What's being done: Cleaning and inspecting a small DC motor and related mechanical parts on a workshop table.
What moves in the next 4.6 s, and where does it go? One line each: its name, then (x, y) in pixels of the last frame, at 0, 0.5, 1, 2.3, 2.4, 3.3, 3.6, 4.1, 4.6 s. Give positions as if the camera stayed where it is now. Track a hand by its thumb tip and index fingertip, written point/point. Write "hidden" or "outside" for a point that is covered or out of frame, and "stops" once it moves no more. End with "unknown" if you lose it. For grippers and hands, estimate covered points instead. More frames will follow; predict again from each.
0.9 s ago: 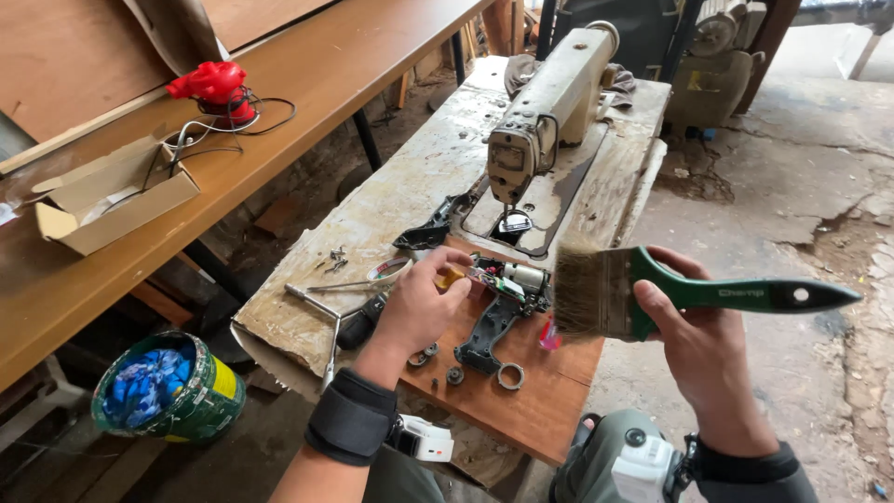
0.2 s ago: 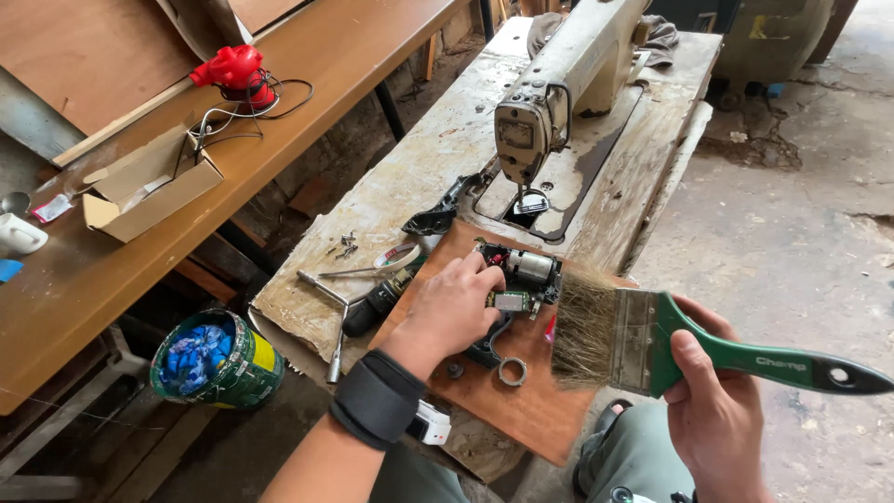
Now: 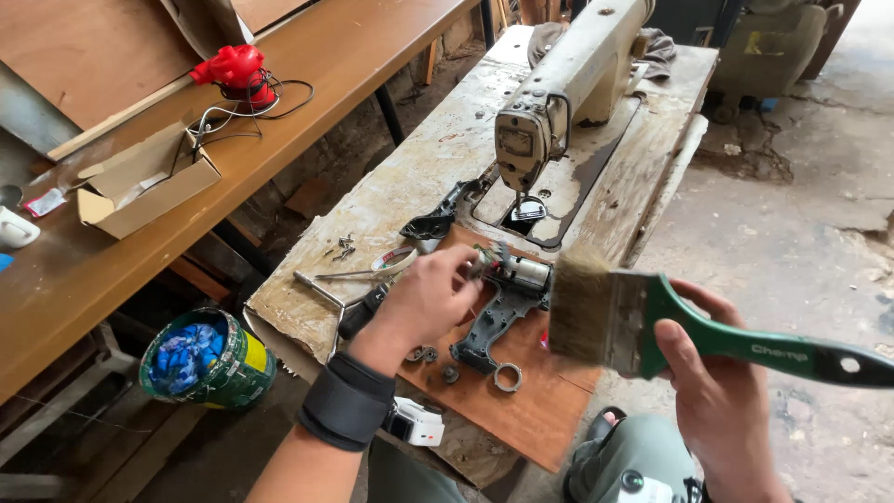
green-handled paintbrush: (677, 331) (555, 224) (532, 257) (588, 266) (564, 264) (532, 289) (598, 240) (660, 248) (698, 268)
small wired circuit board: (486, 261) (446, 215) (448, 208) (444, 220) (447, 224) (433, 198) (449, 208) (444, 246) (444, 246)
left hand: (478, 283)/(476, 261) (448, 240)/(452, 224) (440, 236)/(447, 216) (438, 240)/(446, 237) (440, 240)/(448, 233) (422, 219)/(433, 218) (433, 221)/(434, 202) (507, 280)/(521, 269) (512, 289)/(527, 263)
right hand: (674, 321)/(675, 283) (526, 230)/(540, 202) (506, 270)/(522, 230) (550, 286)/(570, 248) (539, 280)/(559, 244) (523, 303)/(514, 278) (573, 258)/(586, 234) (634, 259)/(654, 237) (677, 283)/(696, 258)

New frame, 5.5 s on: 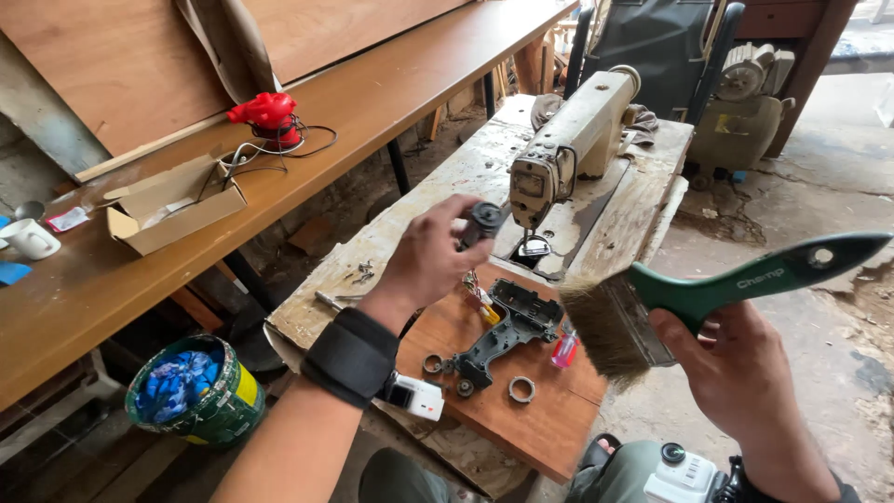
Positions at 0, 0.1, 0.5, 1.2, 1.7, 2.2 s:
green-handled paintbrush: (684, 302) (667, 290) (535, 304) (508, 306) (545, 244) (547, 264)
small silver DC motor: (481, 224) (455, 231) (427, 251) (410, 258) (416, 257) (425, 255)
left hand: (492, 244)/(486, 210) (466, 248)/(457, 219) (429, 261)/(435, 252) (411, 257)/(426, 261) (429, 259)/(436, 243) (450, 258)/(444, 238)
right hand: (664, 320)/(673, 305) (645, 311)/(655, 291) (522, 311)/(515, 281) (503, 317)/(487, 291) (522, 258)/(547, 210) (519, 287)/(537, 246)

